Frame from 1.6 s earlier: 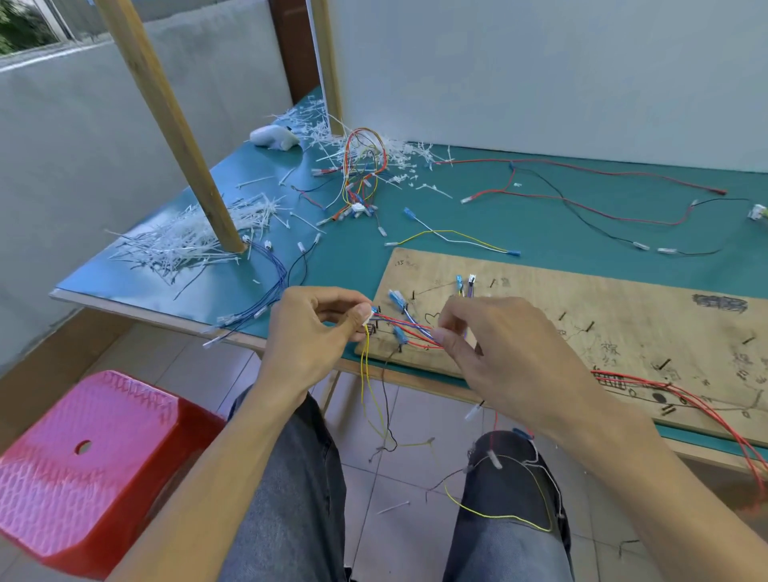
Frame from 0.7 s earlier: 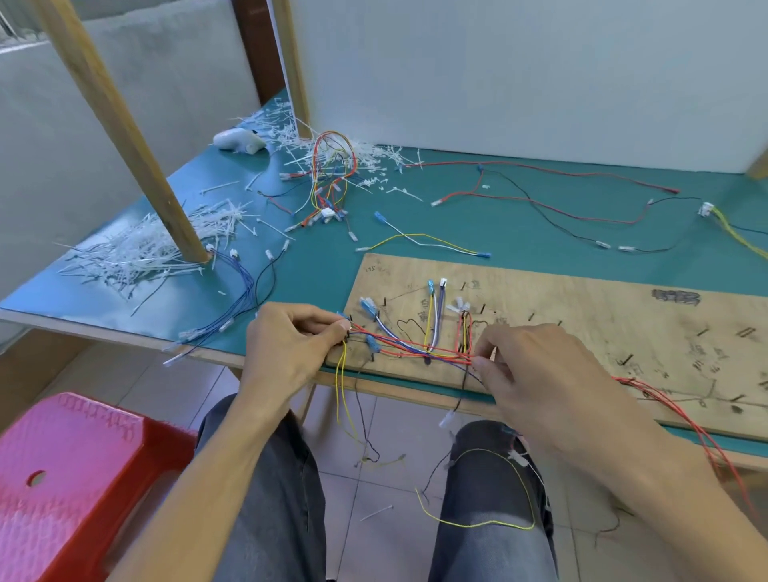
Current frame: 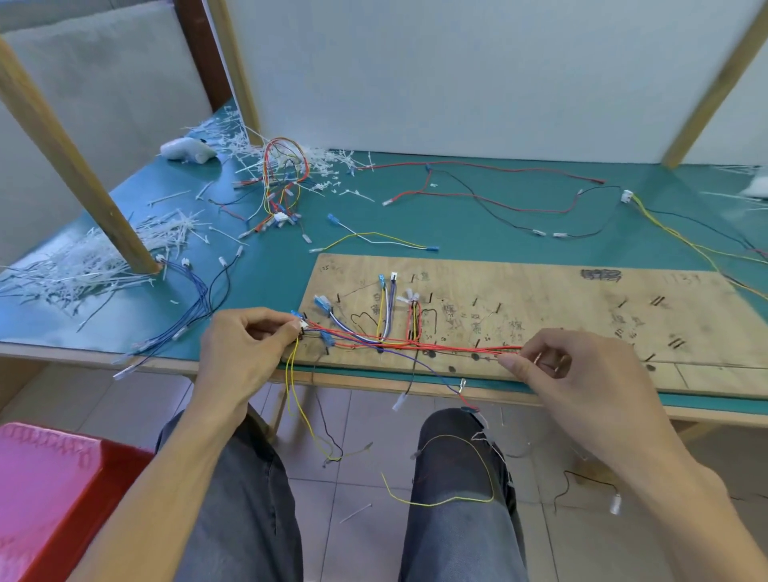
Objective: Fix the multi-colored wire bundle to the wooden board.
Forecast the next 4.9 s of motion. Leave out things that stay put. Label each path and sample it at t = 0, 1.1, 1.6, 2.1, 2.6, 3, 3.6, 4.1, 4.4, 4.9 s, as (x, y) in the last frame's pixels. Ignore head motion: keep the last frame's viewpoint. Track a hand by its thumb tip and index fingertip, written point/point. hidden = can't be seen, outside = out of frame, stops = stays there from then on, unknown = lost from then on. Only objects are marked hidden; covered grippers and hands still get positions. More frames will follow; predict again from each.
multi-colored wire bundle: (415, 347) (408, 345) (408, 345) (411, 345) (424, 350) (423, 350) (425, 350) (433, 349) (437, 349) (422, 348)
left hand: (300, 321)/(302, 316) (475, 398)/(465, 353) (463, 400)/(463, 347) (474, 396)/(470, 353) (477, 423)/(479, 400) (484, 451)/(518, 440) (444, 411)/(464, 401) (420, 363)/(415, 370) (439, 308)/(435, 311) (432, 285)/(425, 288)
right hand: (500, 353)/(524, 370) (552, 337)/(546, 330) (500, 290)/(499, 296) (489, 297)/(492, 305) (490, 302)/(489, 307) (487, 305)/(486, 307) (487, 307)/(483, 302) (459, 342)/(459, 339) (462, 339)/(464, 336) (432, 360)/(445, 362)

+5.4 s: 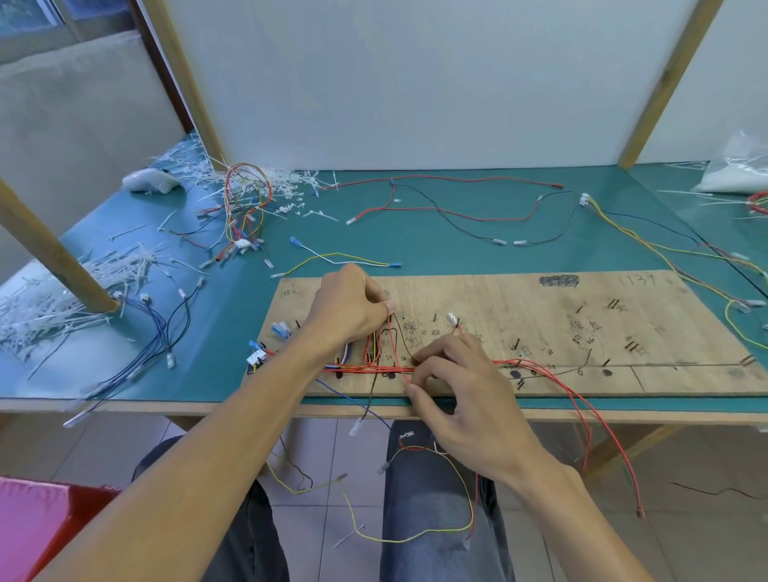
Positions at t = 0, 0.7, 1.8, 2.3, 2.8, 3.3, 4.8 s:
multi-colored wire bundle: (384, 370) (386, 369) (374, 364) (370, 367) (361, 367) (434, 367) (406, 368)
left hand: (394, 299)/(389, 304) (379, 305)/(403, 292) (419, 409)/(447, 343) (424, 399)/(447, 340) (424, 400)/(444, 344) (401, 355)/(421, 338) (355, 348)/(383, 319)
right hand: (408, 382)/(416, 388) (425, 387)/(430, 393) (526, 344)/(535, 356) (556, 381)/(540, 385) (451, 358)/(454, 362) (462, 359)/(471, 355) (540, 363)/(536, 340)

